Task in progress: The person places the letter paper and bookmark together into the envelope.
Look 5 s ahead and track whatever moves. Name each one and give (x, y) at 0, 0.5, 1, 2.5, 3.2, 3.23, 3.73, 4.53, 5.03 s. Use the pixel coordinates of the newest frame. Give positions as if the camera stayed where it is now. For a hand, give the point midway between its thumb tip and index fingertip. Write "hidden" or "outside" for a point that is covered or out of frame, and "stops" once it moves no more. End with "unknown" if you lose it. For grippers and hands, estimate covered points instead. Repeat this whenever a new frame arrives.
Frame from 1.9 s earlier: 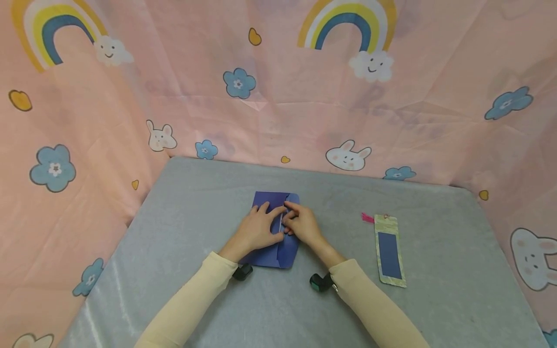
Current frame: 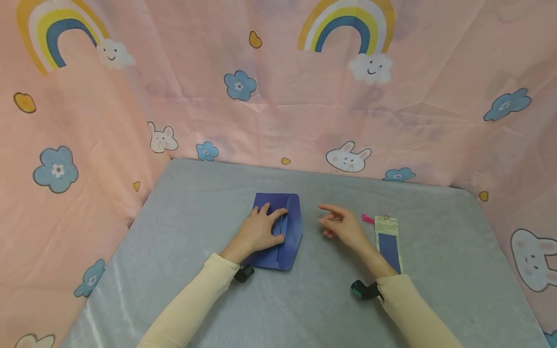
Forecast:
right hand: (327, 213) (353, 218) (384, 220) (396, 235) stops

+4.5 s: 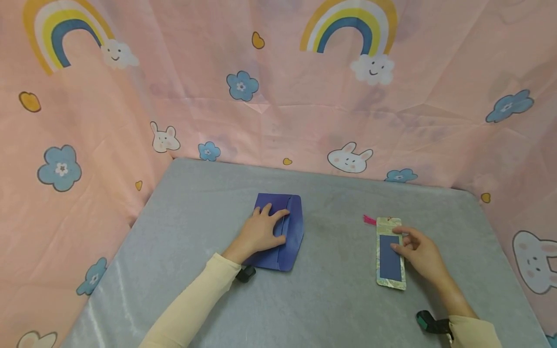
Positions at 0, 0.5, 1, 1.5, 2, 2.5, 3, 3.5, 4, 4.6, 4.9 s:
green and blue bookmark with pink tassel: (390, 253) (391, 252) (389, 249) (383, 245) (375, 241) (364, 238) (349, 236) (336, 236) (318, 238) (307, 242) (307, 243)
right hand: (399, 236) (400, 237) (400, 234) (394, 230) (386, 226) (375, 223) (359, 221) (346, 222) (328, 223) (318, 227) (318, 228)

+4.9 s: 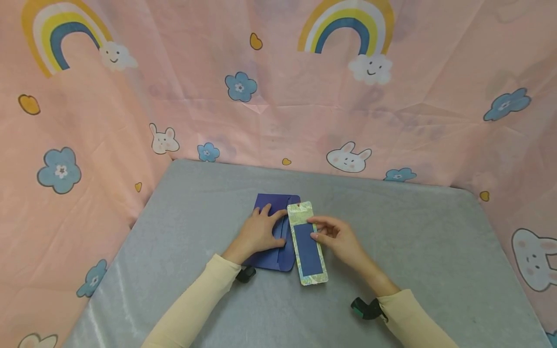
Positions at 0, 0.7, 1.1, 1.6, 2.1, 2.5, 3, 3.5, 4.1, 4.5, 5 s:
green and blue bookmark with pink tassel: (306, 243) (306, 242) (305, 239) (305, 235) (303, 234) (299, 233) (293, 232) (290, 232) stops
right hand: (317, 228) (316, 228) (315, 225) (315, 221) (314, 222) (311, 220) (306, 219) (303, 219) (299, 219) (296, 218) (301, 212)

